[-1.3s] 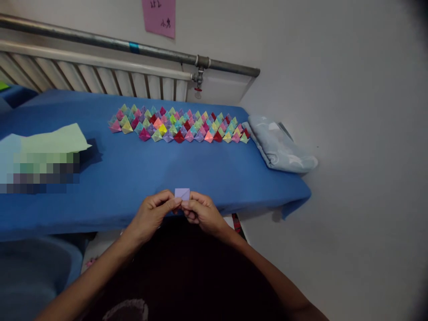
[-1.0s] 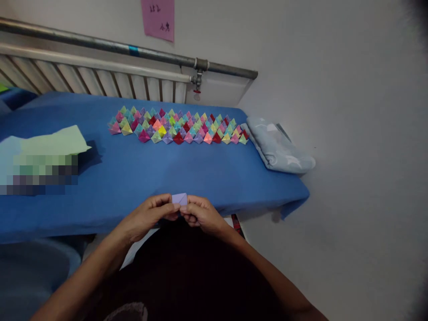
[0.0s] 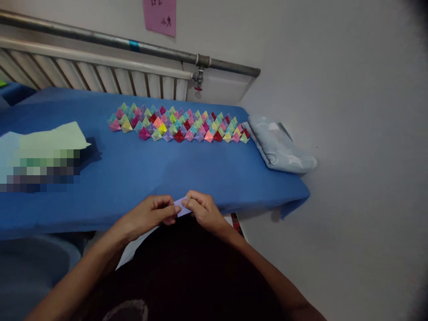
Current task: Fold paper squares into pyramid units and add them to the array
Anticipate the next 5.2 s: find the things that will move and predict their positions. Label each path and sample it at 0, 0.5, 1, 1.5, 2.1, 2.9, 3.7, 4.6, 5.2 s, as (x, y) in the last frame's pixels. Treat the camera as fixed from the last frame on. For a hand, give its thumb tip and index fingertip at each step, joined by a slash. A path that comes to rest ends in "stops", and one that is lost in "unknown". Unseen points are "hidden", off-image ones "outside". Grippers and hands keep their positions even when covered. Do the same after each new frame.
lavender folded origami paper: (182, 207) (181, 199) (178, 195) (182, 195) stops
left hand: (184, 207)/(175, 216) (186, 206)/(177, 210) (168, 189)/(171, 186) (177, 196)/(181, 199) (182, 199)/(181, 197) (180, 196)/(179, 195) (180, 189)/(176, 195) stops
right hand: (182, 199)/(188, 210) (181, 195)/(187, 203) (179, 192)/(184, 199) (185, 192)/(183, 194) (185, 199)/(182, 199) (187, 195)/(185, 197) (187, 190)/(188, 195) (188, 192)/(188, 195) (187, 188)/(188, 193)

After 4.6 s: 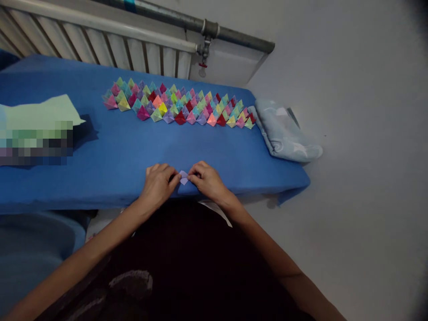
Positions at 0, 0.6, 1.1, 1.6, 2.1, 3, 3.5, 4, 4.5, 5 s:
left hand: (180, 173)/(176, 179) (181, 171)/(176, 178) (181, 172)/(178, 172) (170, 185)/(181, 176) (167, 186)/(181, 178) (164, 189)/(177, 181) (166, 186)/(177, 180) (165, 188)/(178, 181) (181, 175)/(178, 179) (178, 176)/(178, 174)
right hand: (189, 175)/(189, 178) (187, 172)/(188, 176) (186, 172)/(190, 175) (187, 172)/(190, 174) (183, 173)/(180, 174) (180, 177)/(181, 174) (180, 176)/(180, 175) (180, 176)/(181, 175) (194, 165)/(196, 164) (196, 164)/(198, 163)

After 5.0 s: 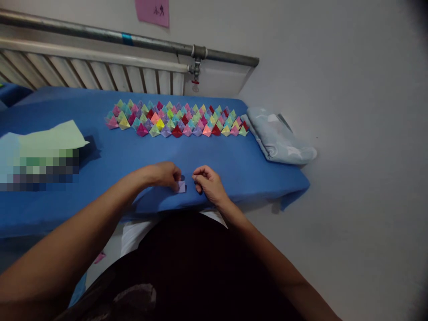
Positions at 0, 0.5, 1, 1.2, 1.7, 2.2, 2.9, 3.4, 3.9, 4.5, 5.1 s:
left hand: (177, 188)/(177, 186) (183, 184)/(175, 186) (178, 181)/(179, 186) (179, 188)/(179, 191) (178, 193)/(180, 191) (177, 193)/(181, 194) (178, 194)/(185, 188) (178, 192)/(184, 190) (180, 187)/(180, 189) (177, 185)/(175, 190) (177, 184)/(172, 188)
right hand: (194, 175)/(195, 174) (182, 182)/(183, 184) (186, 183)/(181, 184) (186, 190)/(181, 188) (184, 194)/(182, 192) (186, 195)/(181, 194) (185, 192)/(183, 192) (186, 190)/(185, 191) (186, 186)/(187, 193) stops

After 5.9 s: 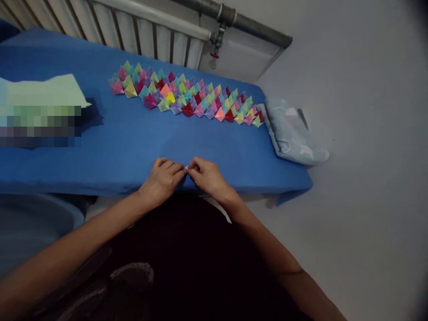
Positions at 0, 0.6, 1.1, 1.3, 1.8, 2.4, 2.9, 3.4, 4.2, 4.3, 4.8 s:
lavender folded origami paper: (187, 169) (185, 170) (184, 171) (184, 170) (183, 170) (186, 169) (187, 171) (188, 168) (188, 160) (189, 150) (193, 116)
left hand: (180, 173)/(187, 173) (177, 173)/(184, 171) (177, 176)/(185, 174) (176, 177)/(186, 174) (177, 175)/(184, 174) (177, 176)/(184, 172) (177, 175)/(184, 173) (176, 174)/(183, 171) (183, 161)/(185, 161) (183, 154)/(187, 153) (189, 115)/(191, 117)
right hand: (190, 169)/(187, 170) (186, 170)/(189, 170) (187, 170)/(189, 170) (186, 170)/(189, 171) (184, 171)/(188, 170) (189, 172)/(191, 171) (192, 174)/(197, 172) (202, 164)/(207, 167) (202, 163)/(205, 166) (200, 155)/(201, 154) (194, 116)/(194, 115)

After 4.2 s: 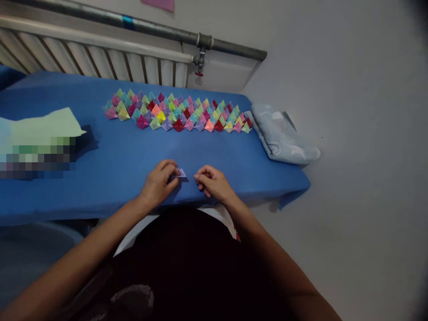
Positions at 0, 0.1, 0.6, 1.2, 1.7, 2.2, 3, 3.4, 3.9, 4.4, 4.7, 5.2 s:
lavender folded origami paper: (181, 174) (180, 164) (182, 132) (179, 132) (177, 135) (176, 137) (177, 135) (177, 133) (174, 131) (172, 134) (175, 138) (176, 139)
left hand: (175, 176)/(178, 175) (175, 168)/(178, 168) (178, 131)/(180, 133) (177, 129)/(178, 129) (177, 133)/(178, 134) (175, 133)/(176, 136) (174, 132)/(176, 133) (171, 126)/(172, 129) (176, 129)/(173, 129) (171, 131)/(174, 132) (175, 133)/(177, 136) (176, 134)/(177, 136)
right hand: (193, 176)/(197, 177) (190, 169)/(192, 167) (182, 131)/(182, 131) (181, 133)/(180, 134) (177, 133)/(176, 134) (179, 136)/(178, 136) (182, 136)/(179, 134) (184, 135)/(182, 133) (181, 134)/(177, 134) (176, 134)/(178, 135) (178, 136)/(176, 136) (178, 135)/(178, 139)

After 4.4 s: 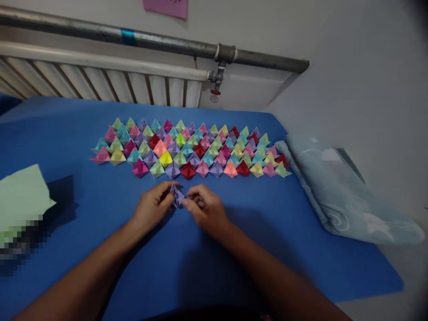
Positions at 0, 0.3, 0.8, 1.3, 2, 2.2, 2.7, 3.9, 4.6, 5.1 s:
lavender folded origami paper: (177, 196) (181, 201) (181, 203) (178, 194) (178, 197) (181, 197) (183, 205) (181, 202) (182, 206) (180, 207)
left hand: (176, 192)/(180, 186) (181, 197)/(184, 195) (182, 199)/(183, 197) (177, 191)/(175, 186) (177, 194)/(173, 189) (178, 193)/(177, 186) (180, 201)/(185, 199) (177, 195)/(181, 197) (181, 198)/(182, 201) (179, 199)/(180, 205)

